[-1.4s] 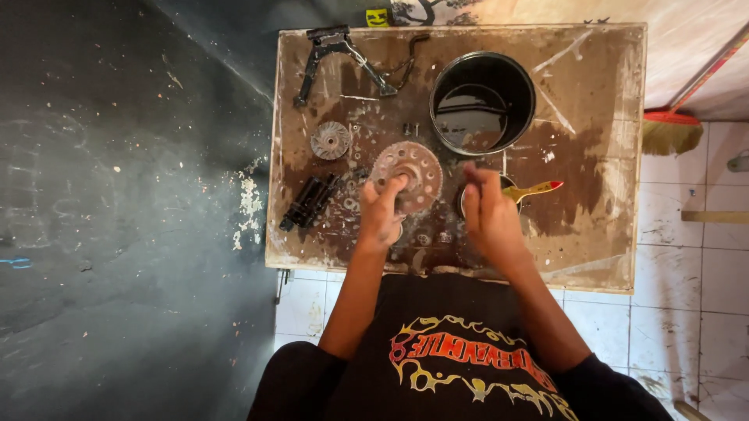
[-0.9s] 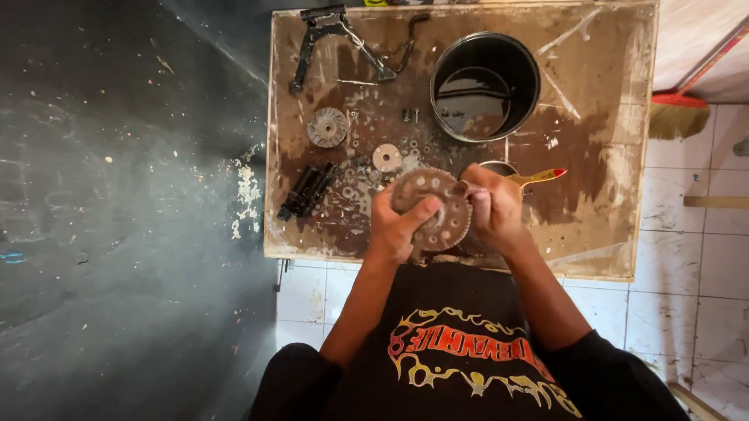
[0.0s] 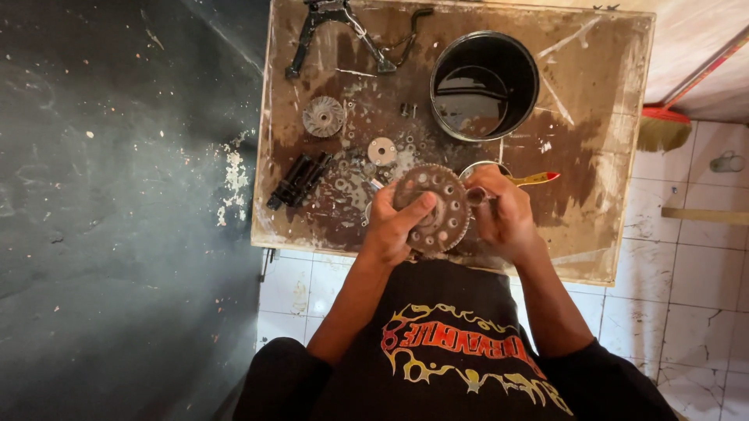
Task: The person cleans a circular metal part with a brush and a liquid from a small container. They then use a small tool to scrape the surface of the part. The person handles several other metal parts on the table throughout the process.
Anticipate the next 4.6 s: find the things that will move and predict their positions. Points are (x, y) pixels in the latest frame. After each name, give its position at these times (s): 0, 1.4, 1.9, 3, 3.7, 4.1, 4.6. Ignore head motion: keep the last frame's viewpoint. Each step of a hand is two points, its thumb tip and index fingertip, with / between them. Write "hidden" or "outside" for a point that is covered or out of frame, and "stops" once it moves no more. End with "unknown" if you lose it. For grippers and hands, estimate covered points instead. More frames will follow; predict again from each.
large perforated metal gear: (431, 208) (439, 227) (446, 236) (447, 242) (427, 201) (425, 211) (430, 212)
small dark-handled scraping tool: (476, 196) (467, 209) (482, 220) (491, 238) (492, 206) (470, 208) (465, 211)
left hand: (429, 198)/(432, 184) (444, 214)/(442, 195) (448, 230)/(444, 208) (450, 234)/(443, 206) (428, 197)/(421, 187) (424, 203)/(416, 188) (428, 202)/(424, 192)
right hand: (476, 192)/(473, 180) (476, 210)/(477, 208) (488, 219)/(481, 212) (492, 233)/(494, 228) (484, 205)/(478, 192) (474, 208)/(471, 208) (472, 211)/(470, 211)

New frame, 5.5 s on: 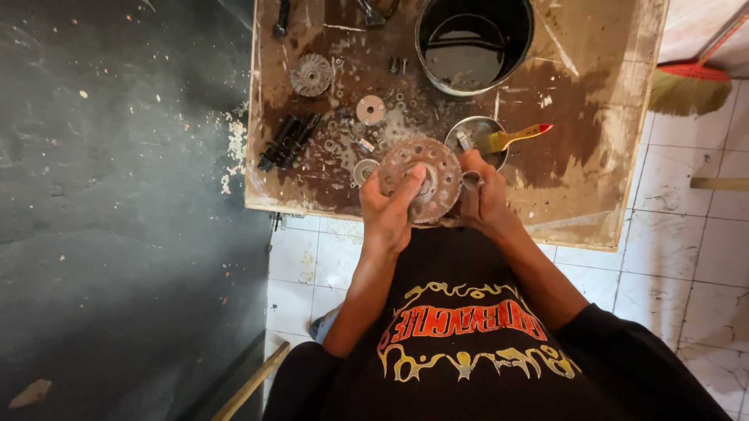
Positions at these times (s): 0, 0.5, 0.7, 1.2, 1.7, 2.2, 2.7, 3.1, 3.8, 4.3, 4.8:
small dark-handled scraping tool: (472, 181) (473, 182) (479, 176) (481, 184) (491, 183) (480, 180) (481, 173) (477, 176) (475, 169) stops
right hand: (466, 174)/(453, 173) (461, 168)/(456, 175) (464, 162)/(455, 170) (467, 166)/(464, 179) (479, 173)/(469, 180) (472, 173)/(460, 176) (481, 167)/(469, 171) (473, 168)/(463, 175) (476, 165)/(463, 172) (469, 167)/(459, 169) (454, 166)/(460, 172)

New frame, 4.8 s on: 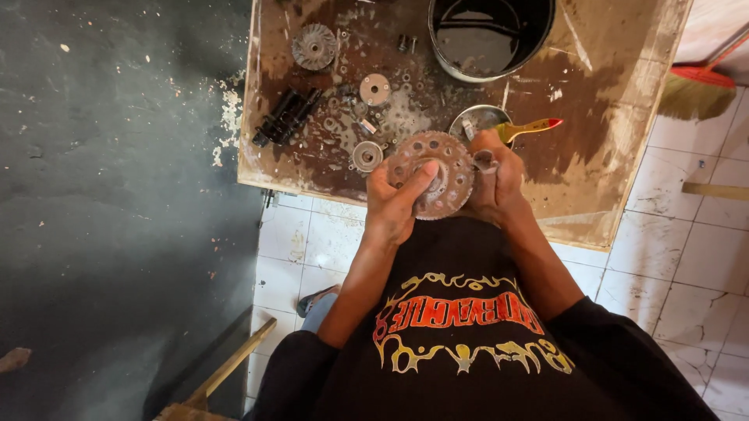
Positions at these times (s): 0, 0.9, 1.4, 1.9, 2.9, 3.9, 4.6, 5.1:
large perforated metal gear: (429, 175) (434, 168) (446, 144) (452, 142) (441, 141) (442, 144) stops
small dark-handled scraping tool: (485, 161) (487, 150) (508, 129) (516, 122) (509, 122) stops
left hand: (432, 167)/(429, 148) (437, 158)/(434, 140) (452, 134)/(448, 108) (457, 134)/(452, 105) (448, 132)/(442, 102) (447, 134)/(441, 107) (447, 137)/(443, 108) (449, 138)/(447, 113)
right hand: (470, 155)/(474, 162) (493, 153)/(476, 150) (509, 123)/(495, 128) (520, 120)/(505, 114) (512, 115)/(499, 122) (487, 125)/(496, 124) (512, 125)/(499, 122) (512, 123)/(495, 128)

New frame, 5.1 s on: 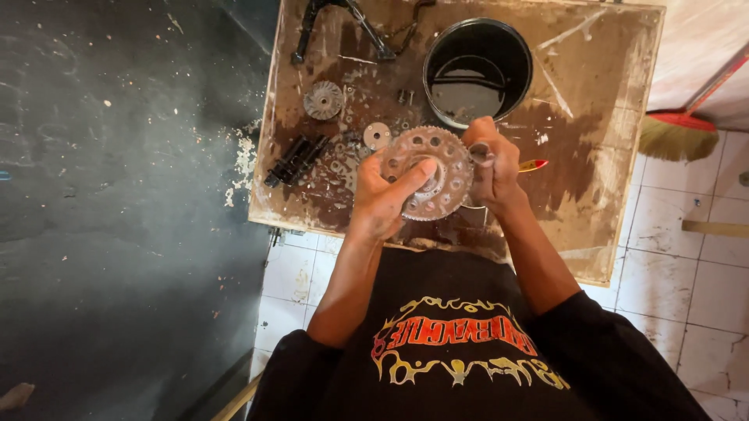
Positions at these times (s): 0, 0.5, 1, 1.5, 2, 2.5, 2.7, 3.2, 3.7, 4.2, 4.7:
left hand: (429, 165)/(427, 145) (431, 163)/(428, 140) (431, 167)/(429, 144) (433, 169)/(430, 142) (435, 170)/(434, 146) (432, 168)/(430, 141) (431, 169)/(434, 144) (437, 171)/(438, 142) (432, 175)/(433, 151) (432, 177)/(434, 154) (426, 182)/(432, 156)
right hand: (480, 150)/(469, 157) (483, 140)/(474, 150) (485, 150)/(474, 147) (479, 143)/(477, 151) (485, 151)/(478, 156) (478, 139)/(477, 150) (484, 146)/(474, 148) (481, 146)/(475, 143) (480, 145)/(481, 143) (480, 154)/(469, 148) (470, 151)/(475, 145)

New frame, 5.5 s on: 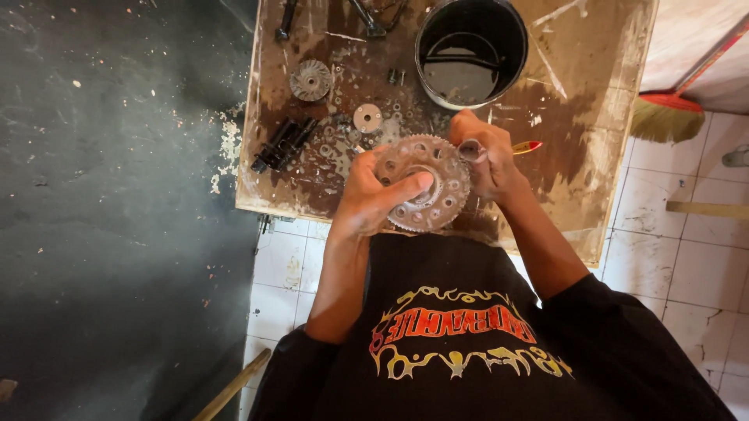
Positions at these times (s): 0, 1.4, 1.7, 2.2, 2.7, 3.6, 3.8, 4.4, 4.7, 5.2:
large perforated metal gear: (421, 182) (426, 189) (428, 189) (425, 193) (434, 195) (427, 161) (432, 135) (408, 132) (392, 132) (392, 133)
small dark-handled scraping tool: (472, 152) (477, 147) (471, 153) (469, 158) (474, 154) (489, 133) (498, 126) (489, 124) (468, 139) (464, 149)
left hand: (424, 181)/(429, 152) (430, 184)/(433, 159) (433, 186)/(436, 160) (429, 192)/(432, 167) (437, 194)/(443, 169) (435, 160)/(431, 136) (430, 150)/(424, 129) (421, 143)/(389, 126) (412, 138)/(394, 128) (405, 136)/(390, 123)
right hand: (474, 153)/(460, 146) (483, 142)/(475, 150) (474, 151)/(466, 152) (471, 160)/(463, 156) (480, 157)/(467, 153) (473, 146)/(460, 144) (478, 132)/(462, 127) (491, 126)/(481, 130) (465, 148)/(471, 140) (471, 143)/(466, 140)

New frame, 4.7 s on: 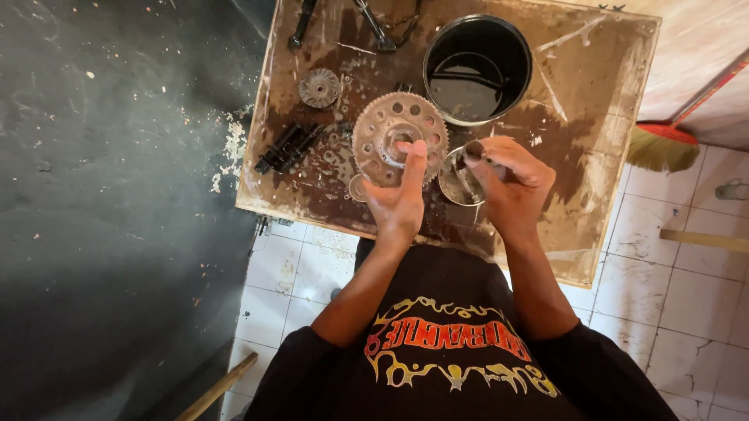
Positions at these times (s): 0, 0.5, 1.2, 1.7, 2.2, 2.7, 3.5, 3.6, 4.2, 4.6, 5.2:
small dark-handled scraping tool: (474, 153) (470, 162) (474, 173) (468, 172) (468, 168) (464, 168) (471, 164) (468, 168) (464, 167) (479, 165) (463, 167)
left hand: (419, 147)/(402, 137) (412, 145)/(399, 132) (416, 149)/(390, 140) (412, 149)/(393, 140) (412, 147)/(394, 136) (413, 144)/(391, 136) (411, 150)/(377, 150) (410, 151)/(383, 145) (412, 151)/(393, 147) (413, 152)/(380, 158) (413, 157)/(396, 147)
right hand: (470, 162)/(476, 154) (476, 157)/(472, 153) (471, 168)/(463, 154) (470, 168)/(457, 153) (454, 159)/(454, 152) (458, 160)/(454, 149) (463, 162)/(465, 153) (466, 167)/(458, 155) (467, 166)/(460, 153) (473, 156)/(474, 147) (467, 162)/(460, 153)

